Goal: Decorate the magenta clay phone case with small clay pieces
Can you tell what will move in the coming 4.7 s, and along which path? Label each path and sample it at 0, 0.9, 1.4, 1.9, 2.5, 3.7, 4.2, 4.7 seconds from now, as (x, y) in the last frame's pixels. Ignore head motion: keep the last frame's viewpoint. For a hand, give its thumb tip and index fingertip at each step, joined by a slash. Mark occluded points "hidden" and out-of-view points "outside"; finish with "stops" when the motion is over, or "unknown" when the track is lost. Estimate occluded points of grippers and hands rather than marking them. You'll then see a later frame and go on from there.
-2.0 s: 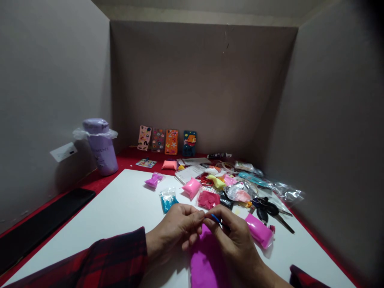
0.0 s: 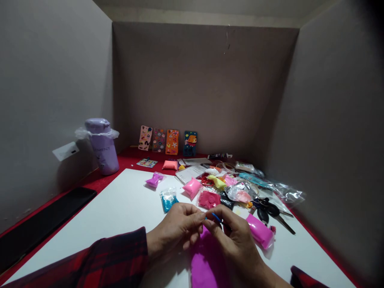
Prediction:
right hand: (209, 219)/(207, 223) (212, 213)/(209, 218) (210, 215)/(208, 219) (210, 216)/(210, 222) (209, 215)/(211, 225) (209, 214)/(214, 227) stops

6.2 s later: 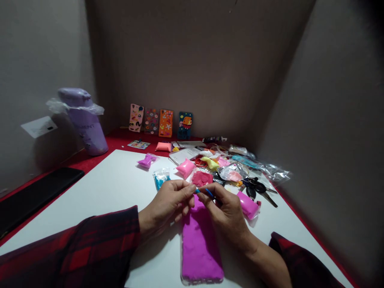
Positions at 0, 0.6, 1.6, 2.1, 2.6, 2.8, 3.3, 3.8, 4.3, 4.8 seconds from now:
thin blue sculpting tool: (209, 193) (209, 193) (210, 194) (209, 193) (208, 198) (207, 204) (206, 202) (207, 201) stops
right hand: (201, 194)/(199, 195) (200, 195)/(199, 193) (200, 195)/(199, 197) (202, 193)/(202, 199) (205, 198)/(196, 190) (207, 204)/(194, 193) (208, 203)/(195, 193) (208, 200)/(197, 189) (208, 203)/(196, 190) (208, 202)/(198, 185)

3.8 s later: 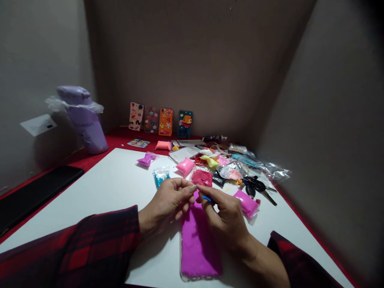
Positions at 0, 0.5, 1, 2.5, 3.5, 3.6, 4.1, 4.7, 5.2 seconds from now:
thin blue sculpting tool: (206, 198) (206, 199) (208, 198) (211, 198) (210, 198) (210, 198) (209, 200) (214, 199) (214, 199)
right hand: (207, 198)/(196, 186) (207, 200)/(195, 188) (207, 199)/(197, 183) (206, 197)/(199, 182) (204, 197)/(199, 194) (204, 198)/(199, 195) (206, 200)/(195, 187) (206, 198)/(198, 186) (202, 195)/(199, 192)

